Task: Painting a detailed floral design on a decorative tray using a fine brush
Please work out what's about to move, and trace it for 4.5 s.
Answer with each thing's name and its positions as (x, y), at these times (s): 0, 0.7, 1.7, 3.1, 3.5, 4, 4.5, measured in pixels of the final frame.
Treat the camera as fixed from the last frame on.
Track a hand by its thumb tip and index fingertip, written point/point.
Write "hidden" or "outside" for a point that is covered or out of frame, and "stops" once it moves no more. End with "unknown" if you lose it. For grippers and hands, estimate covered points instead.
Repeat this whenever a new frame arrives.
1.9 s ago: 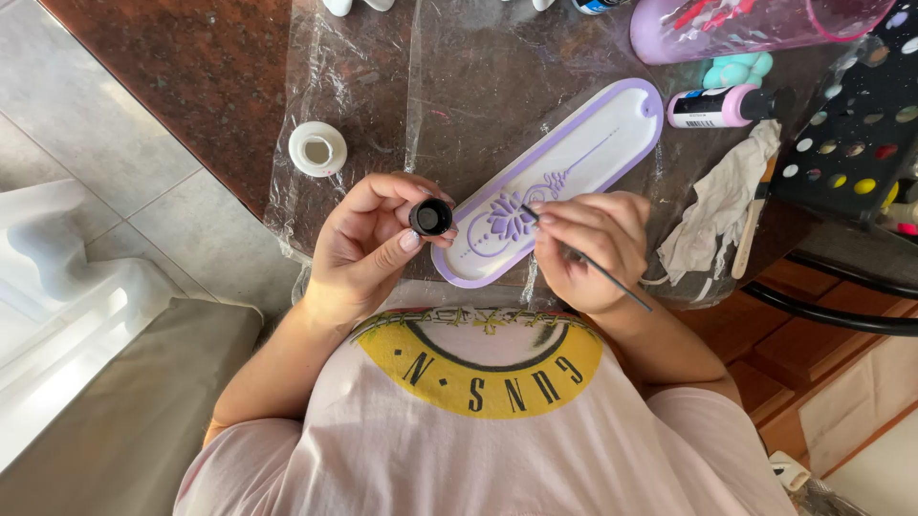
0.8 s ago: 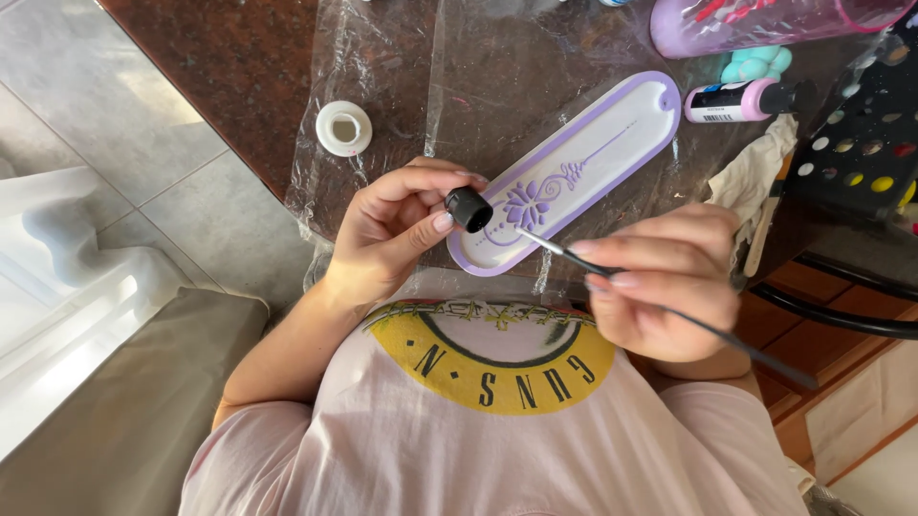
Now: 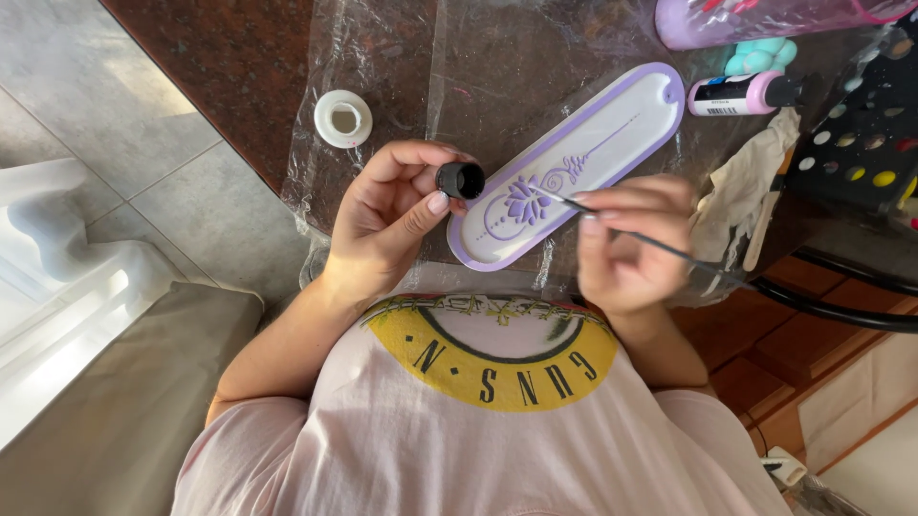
fine black paintbrush: (638, 238) (598, 239) (585, 252) (589, 251) (594, 254) (598, 249) (582, 259)
right hand: (592, 215)/(610, 219) (558, 212)/(572, 218) (540, 227)/(555, 231) (542, 229)/(557, 226) (550, 229)/(565, 233) (552, 225)/(569, 229) (540, 234)/(551, 236)

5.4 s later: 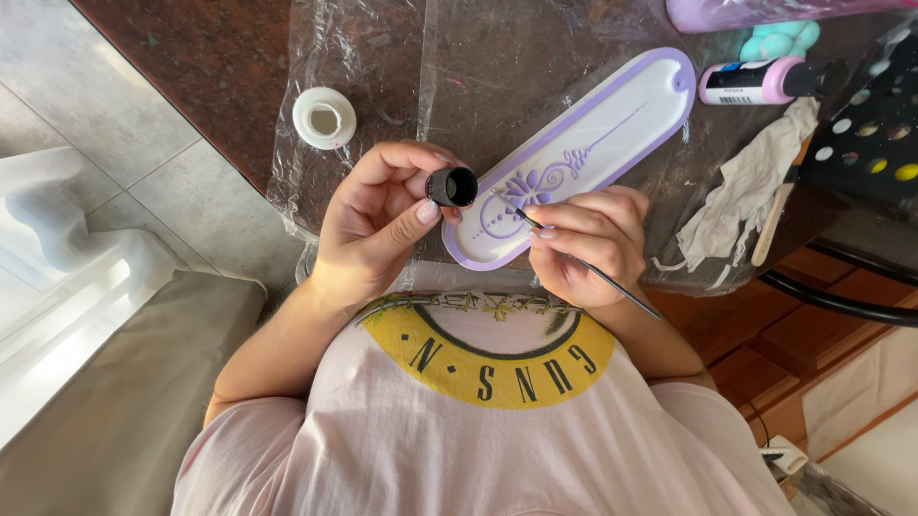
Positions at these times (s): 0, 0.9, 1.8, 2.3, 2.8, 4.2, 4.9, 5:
fine black paintbrush: (584, 262) (595, 254) (595, 249) (625, 217) (619, 232) (632, 204) (635, 215) (649, 218)
right hand: (539, 234)/(549, 235) (550, 223)/(566, 231) (550, 222)/(565, 226) (592, 190)/(600, 200) (580, 201)/(595, 212) (598, 186)/(615, 193) (599, 190)/(618, 193) (616, 197)/(636, 205)

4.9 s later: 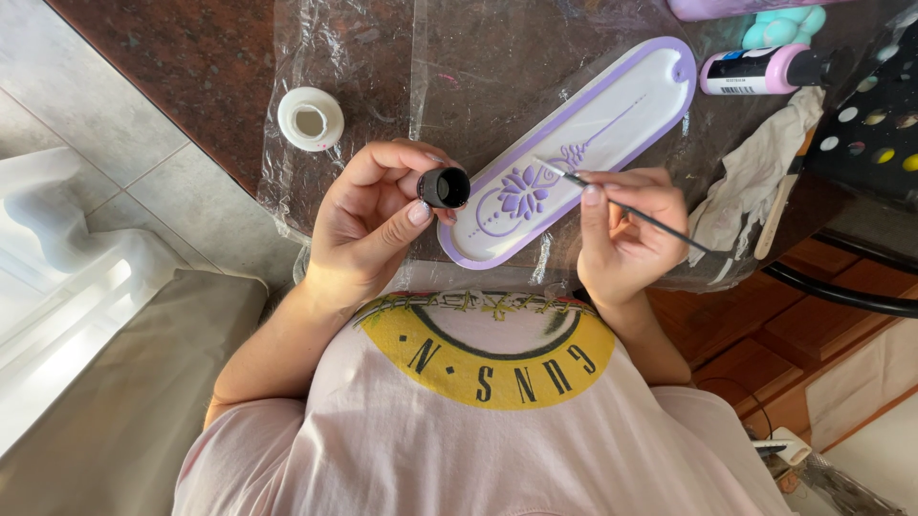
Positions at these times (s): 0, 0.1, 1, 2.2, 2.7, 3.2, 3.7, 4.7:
fine black paintbrush: (628, 209) (643, 213) (642, 143) (660, 140) (665, 140) (656, 144) (657, 150) (605, 253)
right hand: (591, 185)/(611, 187) (608, 192)/(629, 199) (568, 153)/(582, 155) (586, 143)/(598, 148) (589, 143)/(602, 147) (581, 143)/(593, 148) (582, 145)/(593, 149) (576, 206)/(578, 208)

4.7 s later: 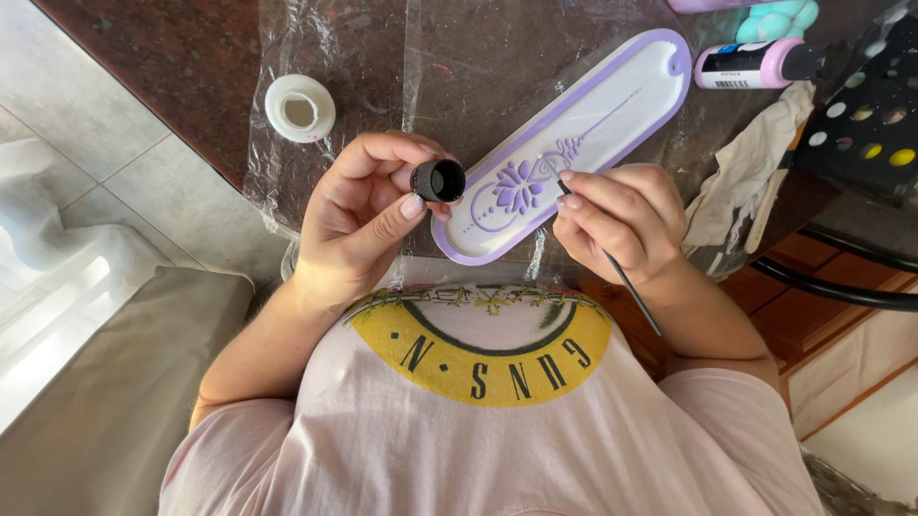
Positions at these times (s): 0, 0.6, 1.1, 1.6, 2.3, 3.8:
fine black paintbrush: (601, 247) (591, 256) (597, 250) (652, 196) (669, 144) (678, 149)
right hand: (571, 199)/(573, 201) (559, 213)/(561, 215) (562, 206)/(565, 208) (603, 180)/(614, 185) (600, 141)/(615, 143) (606, 141)/(622, 147)

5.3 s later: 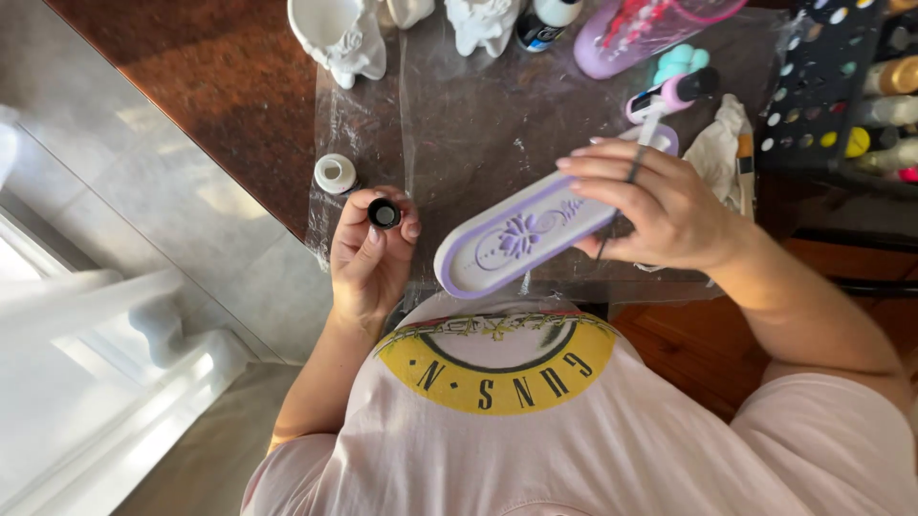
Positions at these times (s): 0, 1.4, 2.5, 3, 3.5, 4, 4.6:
white and purple lotus tray: (556, 214) (542, 58) outside outside outside outside (585, 16)
fine black paintbrush: (628, 181) (688, 108) (669, 48) (611, 62) (652, 30) (778, 189) (744, 162)
small black bottle cap: (383, 214) hidden (561, 80) (561, 80) (561, 80) hidden hidden
left hand: (379, 231)/(382, 200) (462, 90)/(562, 60) outside outside outside (460, 7)/outside (491, 36)/(620, 25)
right hand: (569, 234)/(569, 188) (550, 164)/(683, 35) (647, 43)/(631, 50) (578, 64)/(579, 69) (665, 21)/(640, 31) (729, 157)/(728, 132) (699, 138)/(712, 127)

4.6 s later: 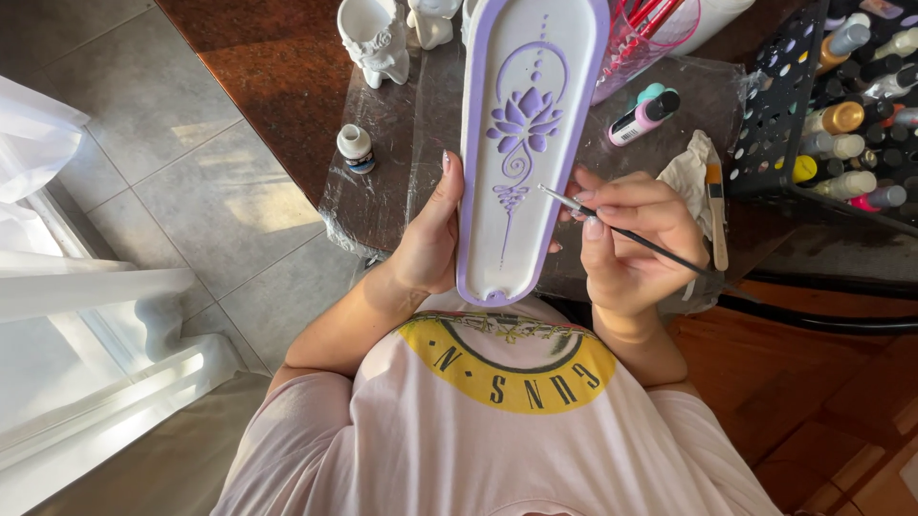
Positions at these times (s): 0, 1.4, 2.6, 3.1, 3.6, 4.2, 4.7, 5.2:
fine black paintbrush: (631, 236) (642, 246) (632, 263) (623, 275) (613, 279) (617, 278) (624, 281) (628, 273)
left hand: (452, 156)/(547, 152) (457, 165)/(552, 155) (463, 156)/(553, 175) (464, 152)/(550, 179) (460, 167)/(540, 158) (460, 168)/(536, 160) (468, 153)/(547, 179) (467, 155)/(548, 182)
right hand: (595, 219)/(607, 214) (594, 210)/(605, 213) (575, 221)/(589, 225) (574, 231)/(587, 232) (566, 234)/(581, 236) (567, 231)/(584, 236) (573, 231)/(589, 238) (578, 222)/(591, 232)

